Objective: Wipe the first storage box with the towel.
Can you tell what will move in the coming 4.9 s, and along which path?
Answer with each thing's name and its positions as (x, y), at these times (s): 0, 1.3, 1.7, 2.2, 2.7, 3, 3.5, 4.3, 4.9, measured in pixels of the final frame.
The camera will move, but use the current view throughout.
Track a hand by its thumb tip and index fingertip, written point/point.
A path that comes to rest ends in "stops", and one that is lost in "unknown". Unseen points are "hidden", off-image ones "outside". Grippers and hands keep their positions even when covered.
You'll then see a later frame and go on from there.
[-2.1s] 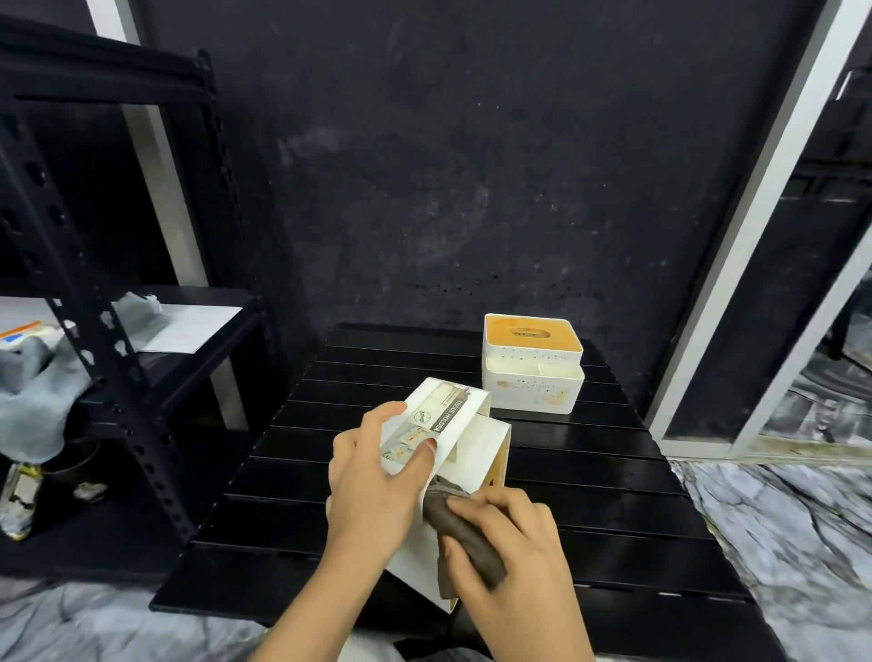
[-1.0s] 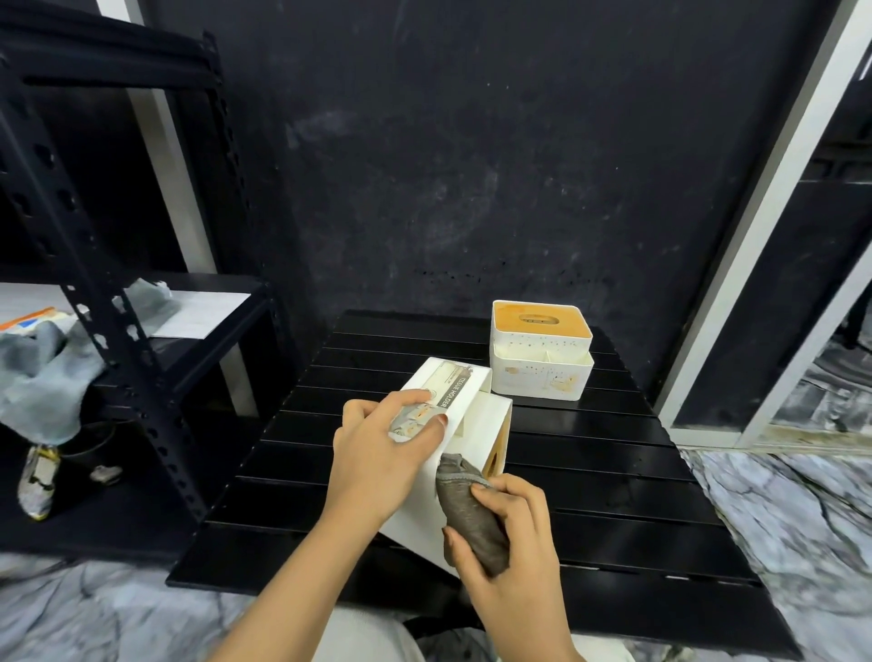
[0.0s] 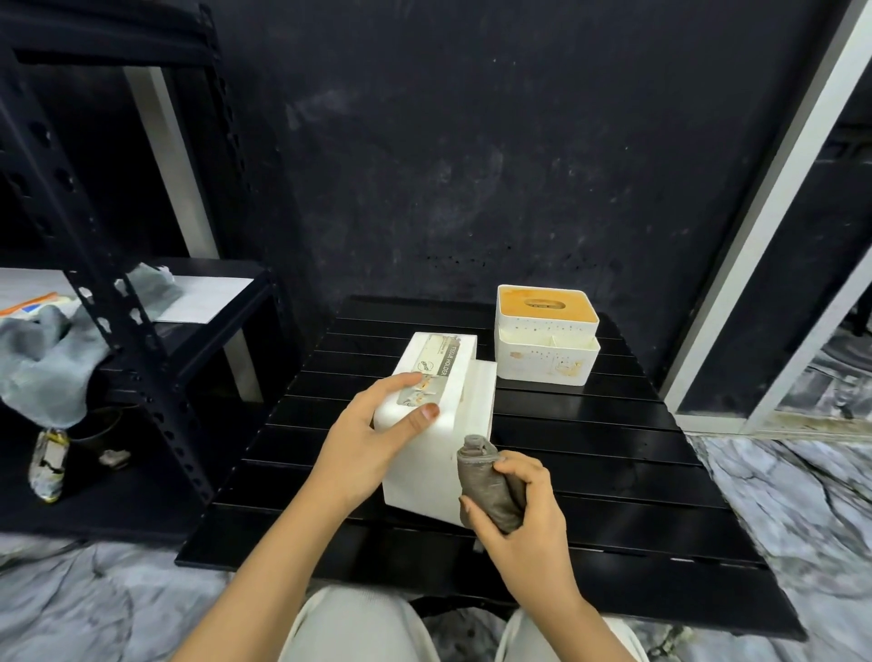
white tissue box with wooden lid and dark label: (437, 426) (447, 427) (448, 428) (426, 427) (416, 433) (424, 437) (442, 449) (452, 447) (466, 441)
dark gray towel: (488, 485) (507, 413) (508, 422) (518, 416) (521, 425) (530, 425) (467, 405) (507, 404) (565, 418)
left hand: (439, 409)/(427, 374) (474, 410)/(445, 385) (440, 396)/(446, 389) (395, 372)/(399, 357) (386, 386)/(377, 356) (386, 384)/(381, 365) (394, 392)/(396, 384) (406, 392)/(408, 376) (412, 390)/(411, 370)
right hand: (463, 506)/(493, 458) (488, 405)/(503, 380) (486, 414)/(501, 391) (500, 397)/(507, 354) (468, 391)/(483, 370) (480, 390)/(490, 363) (445, 394)/(439, 373) (487, 395)/(479, 376) (536, 387)/(518, 377)

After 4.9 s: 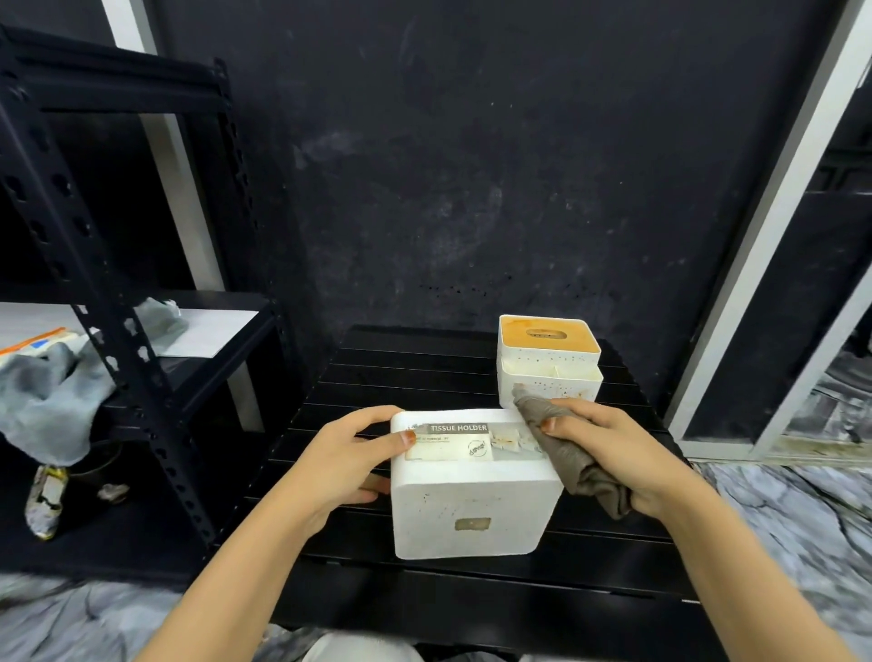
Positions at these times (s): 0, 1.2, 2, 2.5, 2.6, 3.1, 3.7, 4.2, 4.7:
white tissue box with wooden lid and dark label: (473, 482) (457, 511) (458, 508) (456, 511) (456, 510) (443, 490) stops
dark gray towel: (572, 457) (568, 552) (514, 435) (508, 451) (506, 434) (521, 471) (498, 448) (504, 482) (487, 415)
left hand: (418, 430)/(417, 409) (385, 505)/(371, 461) (463, 480)/(415, 411) (462, 484)/(423, 412) (464, 485)/(421, 411) (427, 453)/(399, 385) (450, 479)/(407, 413) (451, 479)/(409, 411) (450, 480)/(424, 409)
right hand: (542, 425)/(524, 414) (544, 551)/(526, 511) (507, 424)/(493, 415) (502, 445)/(487, 430) (501, 426)/(486, 414) (510, 469)/(493, 447) (489, 438)/(474, 424) (497, 473)/(478, 454) (479, 410)/(472, 405)

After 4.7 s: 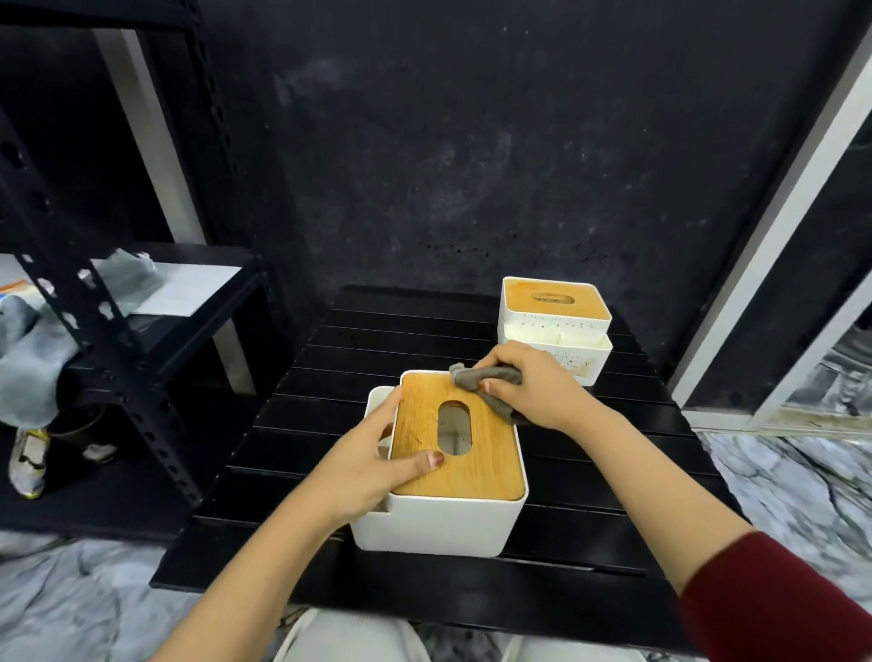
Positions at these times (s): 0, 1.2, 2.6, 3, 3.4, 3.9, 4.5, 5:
white tissue box with wooden lid and dark label: (441, 464) (450, 465) (456, 466) (464, 479) (474, 478) (468, 475) (452, 472) (463, 462)
dark gray towel: (489, 385) (504, 411) (528, 489) (513, 494) (487, 399) (505, 464) (493, 395) (525, 429)
left hand: (447, 455)/(420, 378) (453, 463)/(400, 386) (412, 409)/(401, 375) (468, 490)/(405, 390) (472, 491)/(407, 389) (467, 479)/(411, 383) (435, 463)/(421, 378) (424, 417)/(396, 379)
right hand: (480, 380)/(473, 374) (494, 405)/(478, 392) (504, 479)/(490, 461) (499, 483)/(482, 466) (480, 388)/(468, 375) (493, 455)/(472, 436) (479, 390)/(471, 381) (521, 414)/(514, 402)

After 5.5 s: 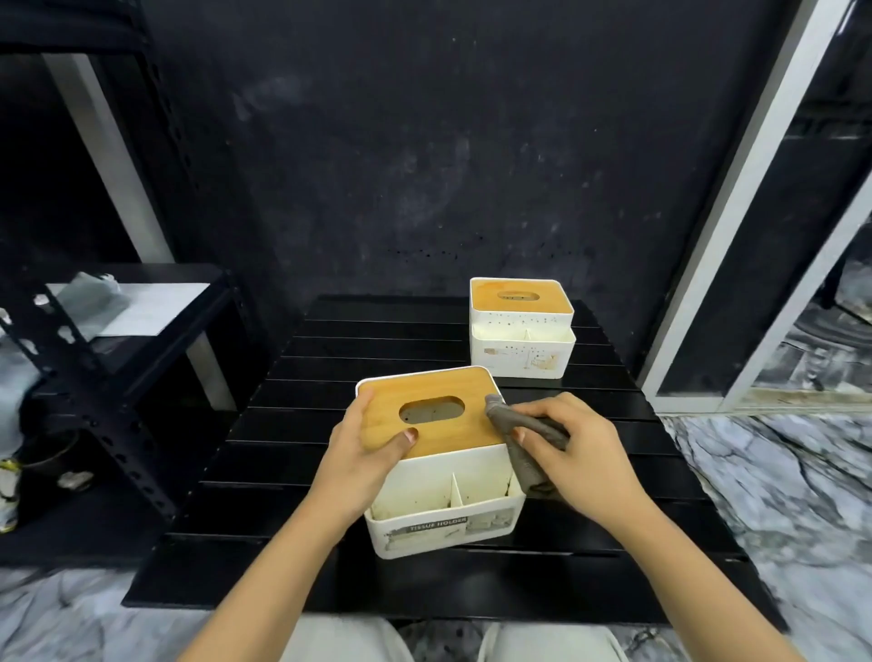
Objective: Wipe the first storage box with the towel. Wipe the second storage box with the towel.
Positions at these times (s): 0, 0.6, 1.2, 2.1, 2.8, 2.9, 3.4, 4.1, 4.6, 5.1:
white tissue box with wooden lid and dark label: (440, 463) (435, 465) (438, 469) (362, 331) stops
speckled white tissue box with wooden lid: (522, 329) (522, 329) (522, 329) (522, 329) (522, 329) (522, 329) (522, 329) (523, 326) (508, 349) (451, 406)
dark gray towel: (525, 441) (545, 492) hidden hidden hidden hidden hidden hidden (572, 515) (572, 515)
left hand: (412, 426)/(372, 380) (413, 429)/(378, 380) (406, 544)/(387, 439) (328, 342)/(319, 303) (320, 342)/(313, 301) (321, 341)/(313, 302) (373, 291)/(353, 244) (501, 337)/(484, 293) (482, 363)/(468, 317) (417, 439)/(401, 376)
right hand: (517, 432)/(506, 415) (552, 481)/(544, 460) (500, 509)/(498, 440) (391, 345)/(398, 311) (384, 344)/(394, 308) (384, 343)/(394, 307) (486, 310)/(490, 278) (556, 346)/(564, 307) (543, 377)/(550, 330) (496, 441)/(504, 382)

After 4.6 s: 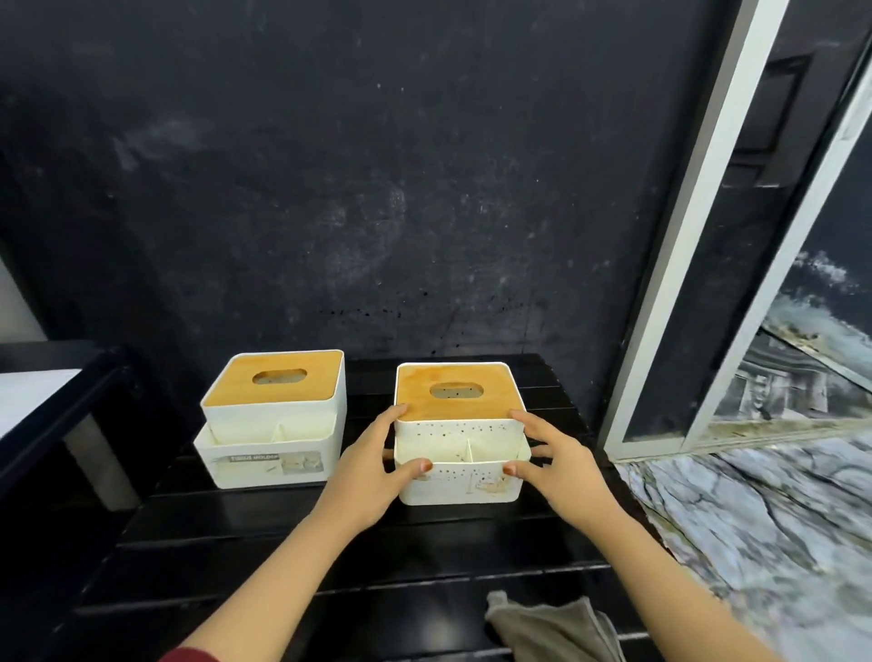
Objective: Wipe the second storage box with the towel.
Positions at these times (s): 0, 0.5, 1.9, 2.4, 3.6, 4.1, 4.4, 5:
speckled white tissue box with wooden lid: (461, 433) (389, 534) (326, 624) (343, 581) (348, 614) (349, 620) (359, 624) (355, 629)
dark gray towel: (556, 632) (556, 632) (514, 605) (520, 602) (511, 563) (522, 561) (488, 599) (488, 573)
left hand: (429, 460)/(409, 399) (340, 602)/(316, 506) (447, 591)/(420, 512) (415, 555)/(381, 454) outside/(316, 518) outside/(321, 524) outside/(357, 531) outside/(355, 535)
right hand: (503, 469)/(508, 409) (449, 589)/(455, 499) outside/(494, 618) (524, 646)/(499, 619) (500, 628)/(469, 588) (514, 622)/(490, 572) outside/(451, 633) (469, 657)/(438, 611)

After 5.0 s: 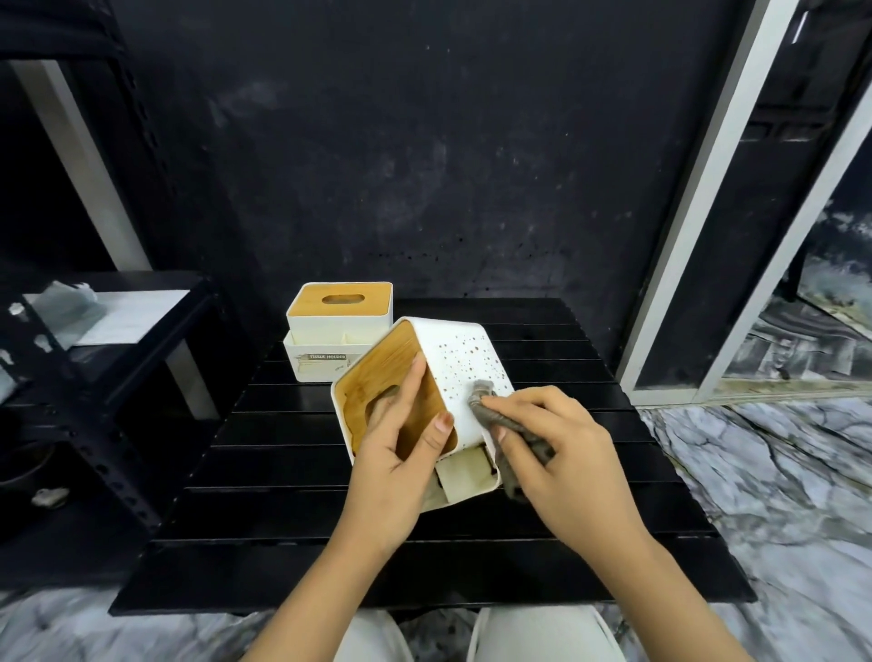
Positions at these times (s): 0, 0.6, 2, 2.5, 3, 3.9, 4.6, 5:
speckled white tissue box with wooden lid: (424, 414) (423, 413) (429, 415) (430, 414) (422, 420) (399, 423) (398, 424) (391, 423)
dark gray towel: (507, 434) (512, 440) (494, 410) (484, 421) (508, 410) (484, 407) (468, 411) (452, 450)
left hand: (453, 421)/(426, 352) (455, 422)/(418, 351) (468, 433)/(442, 357) (460, 428)/(435, 358) (433, 436)/(393, 334) (408, 422)/(373, 339) (414, 420)/(379, 341) (395, 417)/(366, 343)
right hand: (495, 425)/(477, 399) (500, 434)/(484, 401) (496, 410)/(471, 381) (483, 416)/(462, 386) (505, 410)/(488, 374) (479, 406)/(466, 374) (468, 412)/(450, 378) (453, 451)/(435, 414)

